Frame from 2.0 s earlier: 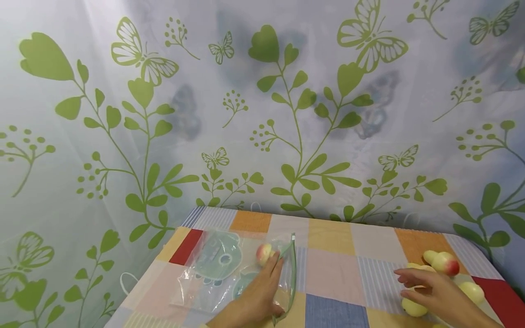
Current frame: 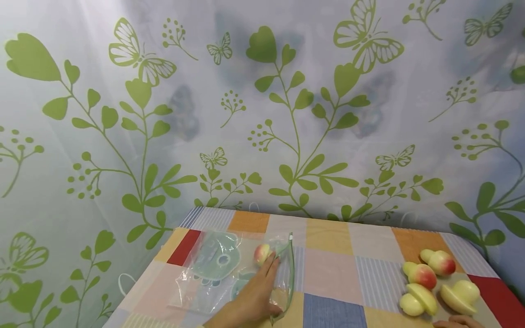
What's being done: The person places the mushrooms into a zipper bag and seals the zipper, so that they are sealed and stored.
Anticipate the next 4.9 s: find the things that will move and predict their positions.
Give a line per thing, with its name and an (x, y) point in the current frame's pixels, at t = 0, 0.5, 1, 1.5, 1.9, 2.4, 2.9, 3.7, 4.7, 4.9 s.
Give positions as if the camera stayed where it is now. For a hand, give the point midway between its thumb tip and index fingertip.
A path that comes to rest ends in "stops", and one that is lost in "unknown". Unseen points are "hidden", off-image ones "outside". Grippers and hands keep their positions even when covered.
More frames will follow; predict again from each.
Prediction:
red-capped toy mushroom: hidden outside (439, 320) (429, 312) (420, 306) (402, 294) (376, 287) (346, 276) (294, 265) (290, 263)

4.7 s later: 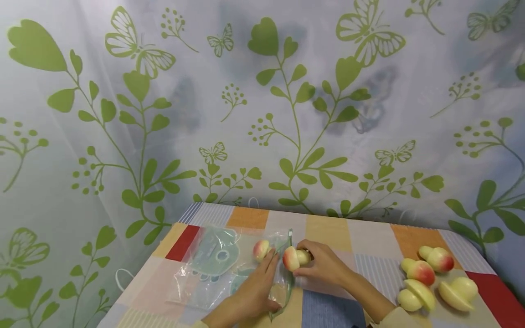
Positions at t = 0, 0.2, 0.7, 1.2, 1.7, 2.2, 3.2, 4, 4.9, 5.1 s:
red-capped toy mushroom: (295, 259) (292, 257) (287, 258) (284, 253) (278, 250) (269, 247) (261, 251) stops
right hand: (299, 265) (292, 263) (289, 261) (291, 256) (290, 253) (285, 253) (286, 261) (297, 258) (318, 261) (323, 263)

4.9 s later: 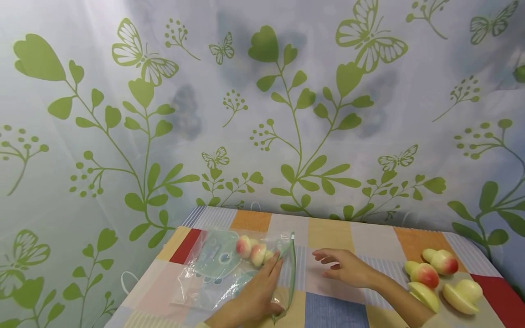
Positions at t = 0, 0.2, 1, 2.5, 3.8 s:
right hand: (321, 265) (325, 267) (349, 269) (400, 271) unknown

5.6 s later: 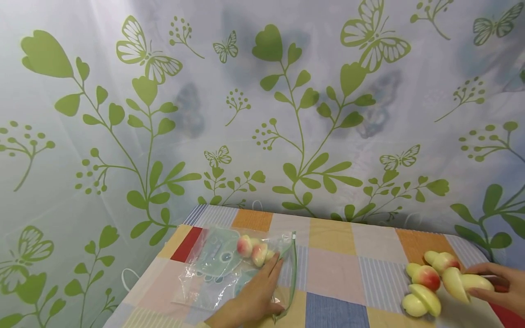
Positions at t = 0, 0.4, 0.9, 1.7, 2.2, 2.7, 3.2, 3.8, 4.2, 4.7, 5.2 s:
pale yellow toy mushroom: (466, 285) (440, 276) (419, 273) (398, 271) (384, 269) (361, 265) (339, 261) (308, 261) (296, 260) (291, 261) (289, 261)
right hand: (471, 281) (446, 272) (426, 267) (405, 270) (390, 269) (367, 264) (345, 261) (315, 261) (300, 261) (294, 259) (293, 258)

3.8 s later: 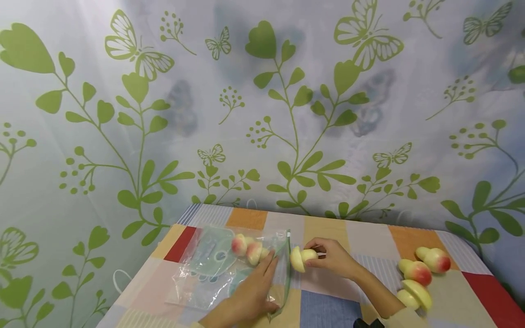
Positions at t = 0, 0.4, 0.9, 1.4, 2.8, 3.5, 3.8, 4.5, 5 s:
pale yellow toy mushroom: (302, 259) (290, 258) (285, 259) (284, 260) (270, 255) (263, 254) (260, 255) (254, 258) (255, 257)
right hand: (309, 259) (295, 259) (288, 258) (288, 257) (282, 259) (279, 260) (276, 260) (274, 258) (282, 264)

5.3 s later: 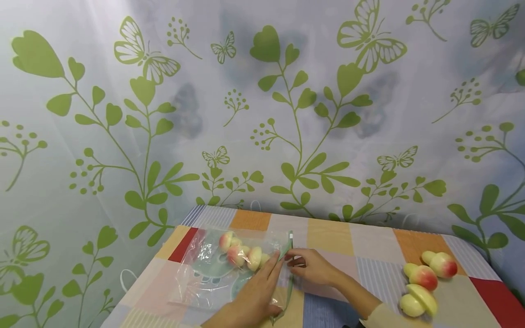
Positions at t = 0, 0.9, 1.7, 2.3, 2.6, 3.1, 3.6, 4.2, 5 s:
right hand: (289, 266) (304, 265) (323, 265) (344, 271) (355, 272) (377, 273) (398, 276) (418, 289) (427, 303)

